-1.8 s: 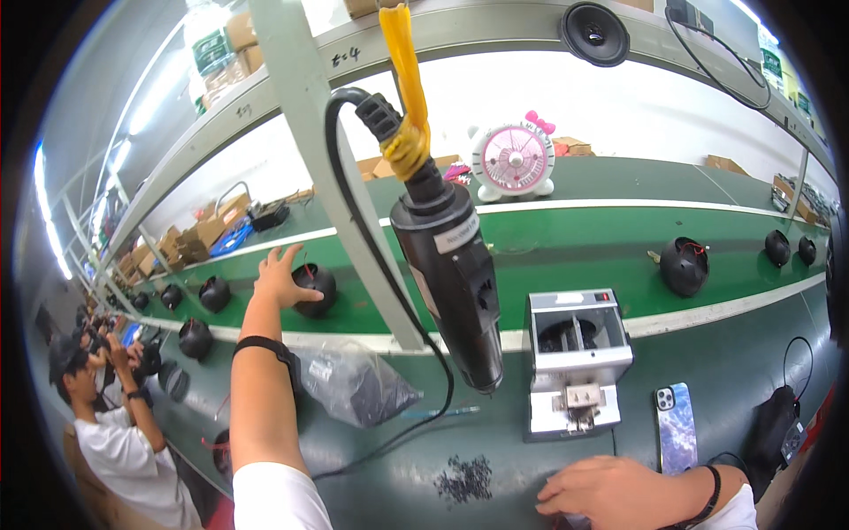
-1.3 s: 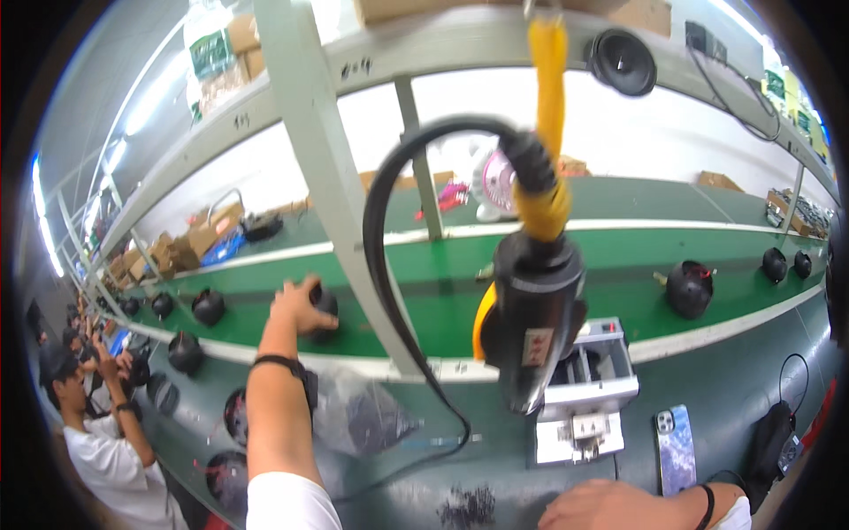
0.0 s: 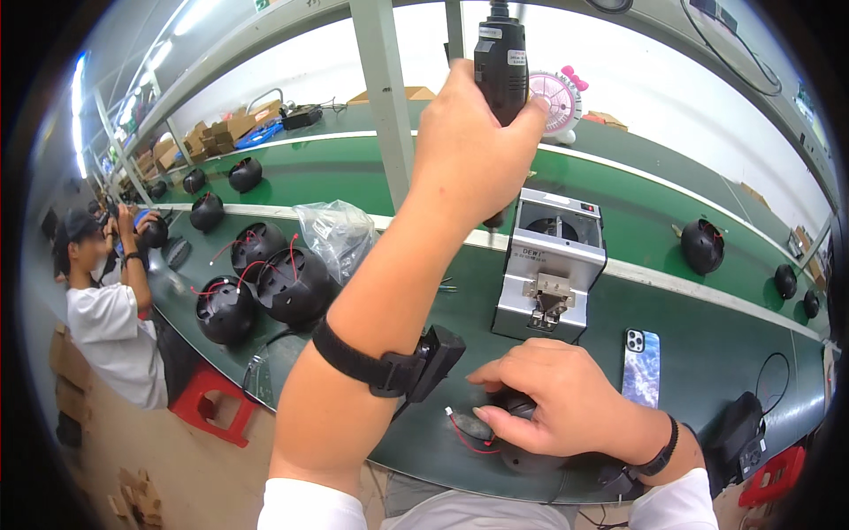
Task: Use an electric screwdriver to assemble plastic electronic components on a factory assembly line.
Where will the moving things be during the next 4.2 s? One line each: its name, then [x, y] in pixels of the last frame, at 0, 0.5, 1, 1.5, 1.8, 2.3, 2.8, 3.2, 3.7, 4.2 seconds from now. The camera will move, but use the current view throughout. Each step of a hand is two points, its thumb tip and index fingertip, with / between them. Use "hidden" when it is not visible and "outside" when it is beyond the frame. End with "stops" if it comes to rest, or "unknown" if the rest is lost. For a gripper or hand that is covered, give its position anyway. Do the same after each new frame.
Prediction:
black electric screwdriver with yellow trigger: [499, 113] [324, 315] [331, 300] [315, 267] [276, 240] [306, 230] [358, 217] [492, 238] [561, 313] [554, 336]
round black plastic housing with red wire: [528, 431] [528, 431] [528, 431] [528, 431] [528, 431] [528, 431] [539, 421] [529, 432] [538, 433] [547, 434]
left hand: [553, 103]/[504, 94] [337, 298]/[361, 287] [328, 306]/[372, 280] [220, 278]/[382, 229] [149, 218]/[372, 157] [205, 191]/[413, 162] [275, 157]/[474, 167] [342, 197]/[564, 237] [475, 291]/[576, 294] [509, 308]/[563, 300]
right hand: [487, 416]/[484, 387] [491, 423]/[474, 398] [487, 417]/[473, 392] [480, 391]/[476, 354] [484, 383]/[479, 365] [499, 370]/[494, 361] [511, 432]/[513, 325] [512, 452]/[518, 350] [493, 433]/[499, 377] [506, 440]/[507, 372]

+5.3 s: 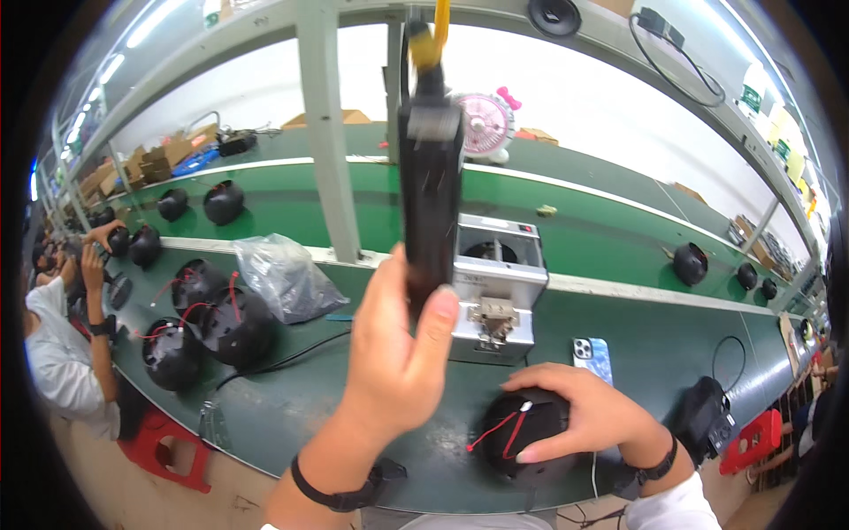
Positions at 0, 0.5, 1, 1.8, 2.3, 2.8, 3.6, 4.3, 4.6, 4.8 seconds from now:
black electric screwdriver with yellow trigger: [431, 212] [366, 189] stops
round black plastic housing with red wire: [527, 433] [557, 431] [554, 396] [454, 439] [382, 270] [359, 205] [382, 208] stops
round black plastic housing with red wire: [223, 201] [223, 201] [223, 201] [223, 201] [223, 201] [223, 201] [223, 201] [267, 197] [278, 196] [257, 134]
left hand: [450, 296]/[432, 251] [566, 489]/[600, 406] [606, 403]/[556, 336] [459, 502]/[417, 379] [286, 158]/[287, 177] [338, 193]/[347, 212] [236, 322]/[224, 267] [257, 211]/[287, 168] [262, 226]/[278, 181] [231, 169]/[257, 97]
right hand: [526, 460]/[513, 384] [580, 365]/[507, 379] [579, 349]/[527, 355] [563, 444]/[524, 385] [526, 405]/[534, 383] [520, 386]/[527, 383] [474, 432]/[488, 422] [446, 439]/[475, 428] [447, 439]/[485, 431] [448, 422]/[468, 411]

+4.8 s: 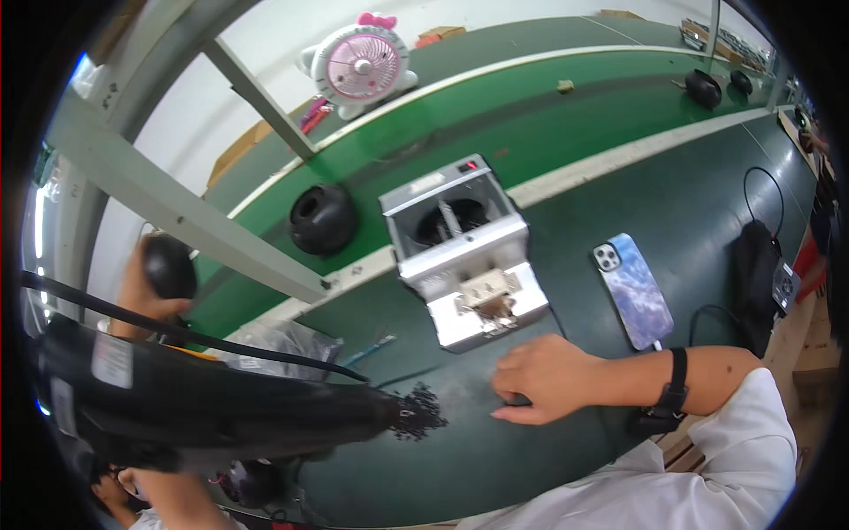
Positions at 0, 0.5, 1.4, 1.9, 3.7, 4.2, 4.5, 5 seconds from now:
black electric screwdriver with yellow trigger: [212, 404] [212, 404] [290, 226] [242, 380] [469, 269] [267, 329] [306, 347] [274, 354]
round black plastic housing with red wire: [168, 269] outside [540, 447] [540, 447] [523, 423] [527, 427] [538, 442] [546, 439]
left hand: [177, 306]/[147, 232] outside/[327, 468] [213, 353]/[229, 234] unknown
right hand: [503, 416]/[518, 395] [507, 405]/[507, 392] [499, 434]/[483, 420] [500, 442]/[462, 404] [508, 451]/[477, 342] [516, 464]/[482, 384] [525, 476]/[503, 449] [498, 456]/[497, 429]

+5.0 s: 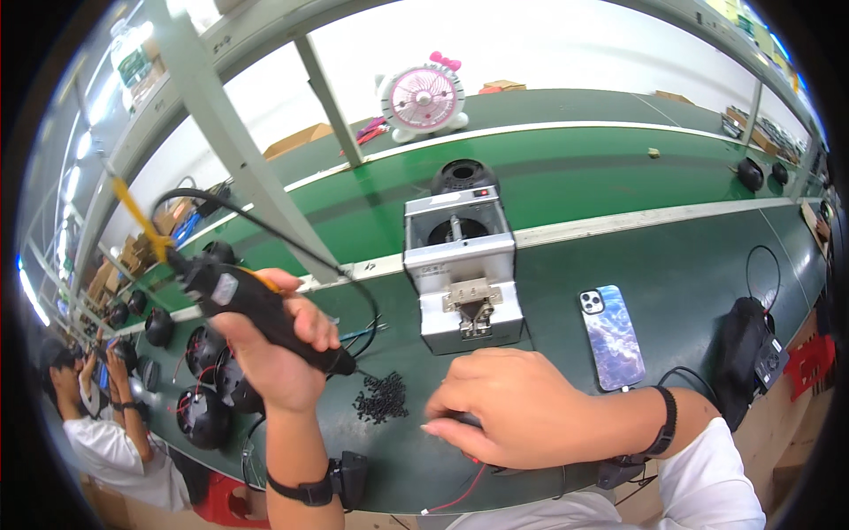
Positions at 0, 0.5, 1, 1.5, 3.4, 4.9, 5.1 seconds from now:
black electric screwdriver with yellow trigger: [265, 315] [236, 309] [219, 288] [284, 306] [292, 316] [181, 300] [219, 282]
round black plastic housing with red wire: [488, 431] [507, 439] [467, 427] [474, 438] hidden [472, 437] [472, 437]
left hand: [200, 326]/[286, 280] [112, 330]/[271, 246] [107, 356]/[310, 222] [155, 408]/[391, 272] [315, 298]/[316, 292] [141, 281]/[216, 225] [173, 269]/[273, 233]
right hand: [437, 434]/[443, 410] [434, 425]/[425, 389] [464, 470]/[422, 347] [444, 464]/[429, 353] [448, 439]/[412, 430] [389, 399]/[401, 384] [403, 394]/[401, 380]

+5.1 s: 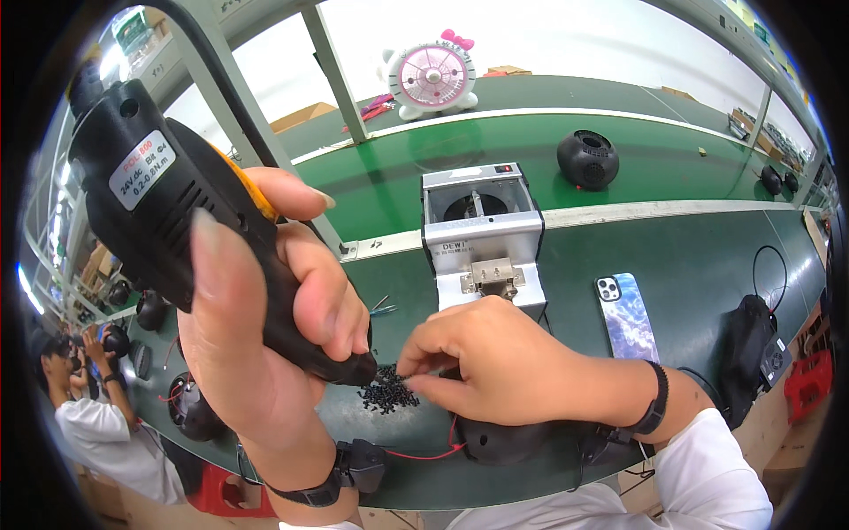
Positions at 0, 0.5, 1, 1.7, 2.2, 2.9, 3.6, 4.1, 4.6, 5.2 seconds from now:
black electric screwdriver with yellow trigger: [219, 245] [244, 301] [278, 286] [581, 312] [605, 355] [279, 244] [299, 258] [276, 277] [175, 320] [167, 375]
round black plastic housing with red wire: [501, 429] [503, 434] [500, 441] [473, 431] [455, 424] [499, 439] [511, 439] stops
left hand: [159, 226]/[291, 187] [104, 311]/[373, 224] [153, 419]/[413, 270] [623, 430]/[546, 336] [625, 453]/[529, 374] [297, 232]/[294, 218] [321, 246]/[318, 235] [291, 261]/[301, 242] [118, 324]/[185, 249] [41, 339]/[122, 198]
right hand: [424, 382]/[420, 366] [443, 377]/[417, 369] [425, 392]/[415, 377] [543, 416]/[512, 396] [435, 395]/[401, 364] [444, 402]/[446, 384] [425, 401]/[428, 373] [423, 392]/[428, 363] [396, 404]/[398, 390] [440, 392]/[389, 356]

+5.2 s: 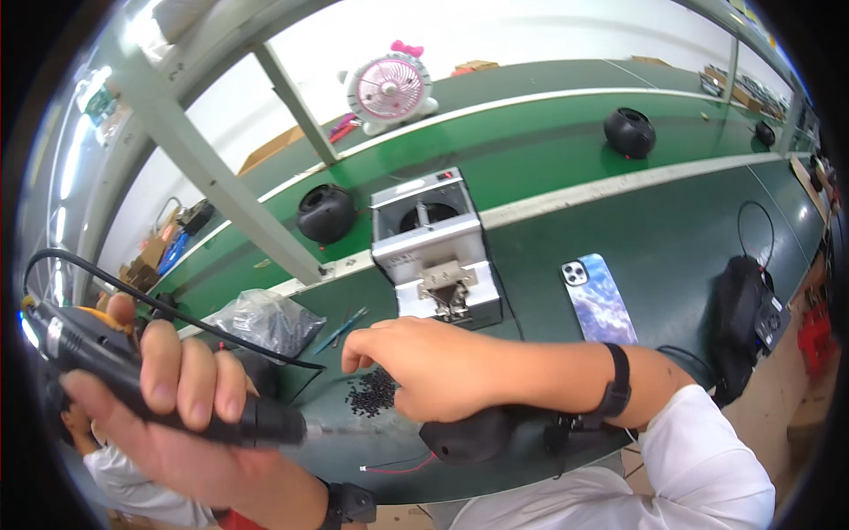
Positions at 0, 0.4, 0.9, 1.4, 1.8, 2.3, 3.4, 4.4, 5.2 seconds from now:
black electric screwdriver with yellow trigger: [166, 384] [287, 409] [414, 311] [519, 336] [480, 347] [236, 318] [212, 232] stops
round black plastic housing with red wire: [251, 384] [251, 384] [251, 384] [251, 384] [251, 384] [251, 384] [251, 384] [248, 388] [454, 493]
round black plastic housing with red wire: [467, 428] [467, 428] [452, 425] [440, 422] [437, 432] [465, 432] hidden hidden hidden
left hand: [81, 375]/[123, 278] outside/[330, 219] [521, 417]/[463, 283] [582, 417]/[522, 305] [557, 413]/[462, 307] [248, 371]/[239, 252] [247, 263]/[233, 239] [263, 426]/[246, 351] outside/[436, 438]
right hand: [404, 392]/[356, 365] [388, 402]/[399, 380] [405, 403]/[410, 388] [468, 438]/[469, 423] [456, 434]/[464, 420] [401, 399]/[419, 392] [385, 418]/[381, 392] [405, 427]/[403, 389] [400, 411]/[404, 399]

